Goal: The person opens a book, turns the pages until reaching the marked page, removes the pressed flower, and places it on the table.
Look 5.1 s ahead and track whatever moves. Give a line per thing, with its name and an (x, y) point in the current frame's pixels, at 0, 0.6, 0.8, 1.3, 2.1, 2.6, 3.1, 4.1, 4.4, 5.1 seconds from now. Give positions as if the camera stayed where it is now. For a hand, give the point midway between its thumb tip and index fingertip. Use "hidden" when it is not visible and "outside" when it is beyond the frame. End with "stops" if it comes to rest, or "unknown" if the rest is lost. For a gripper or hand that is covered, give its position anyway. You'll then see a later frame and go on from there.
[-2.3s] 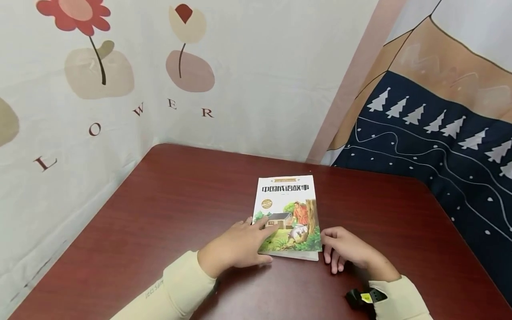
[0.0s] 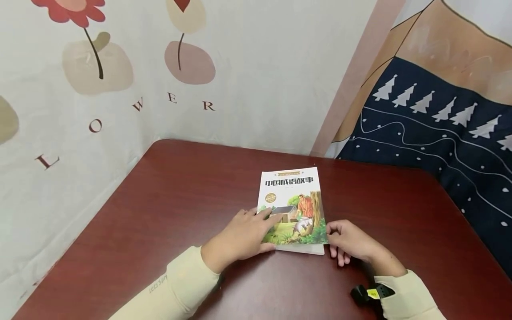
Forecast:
illustrated Chinese storybook: (291, 208) (289, 206) (289, 206) (290, 204) (289, 205) (289, 204) (289, 204) (287, 202) (284, 202) (275, 202)
left hand: (274, 231) (279, 226) (281, 224) (286, 218) (279, 205) (279, 207) (274, 202) (263, 200) (260, 198) (254, 198)

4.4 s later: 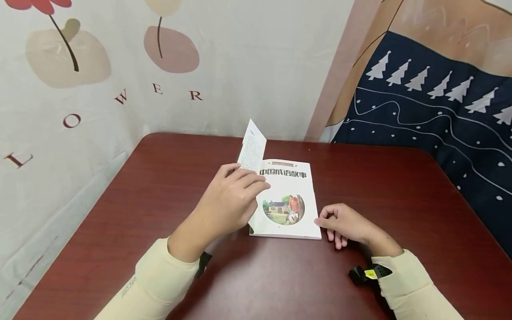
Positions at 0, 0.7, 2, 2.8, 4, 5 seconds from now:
illustrated Chinese storybook: (278, 192) (270, 192) (256, 194) stops
left hand: (253, 189) (246, 190) (263, 218) (265, 223) stops

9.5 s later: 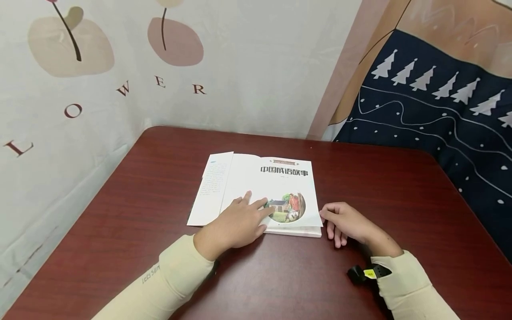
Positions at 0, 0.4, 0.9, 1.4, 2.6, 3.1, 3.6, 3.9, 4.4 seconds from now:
left hand: (264, 217) (264, 217) (263, 218) (264, 219) (267, 214) (270, 207) (272, 205) (268, 213) (264, 212)

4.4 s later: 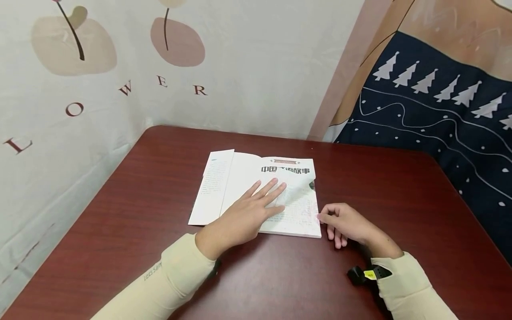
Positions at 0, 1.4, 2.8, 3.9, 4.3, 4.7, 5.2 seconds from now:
left hand: (264, 211) (264, 211) (263, 213) (268, 224) (267, 220) (266, 215) (260, 214)

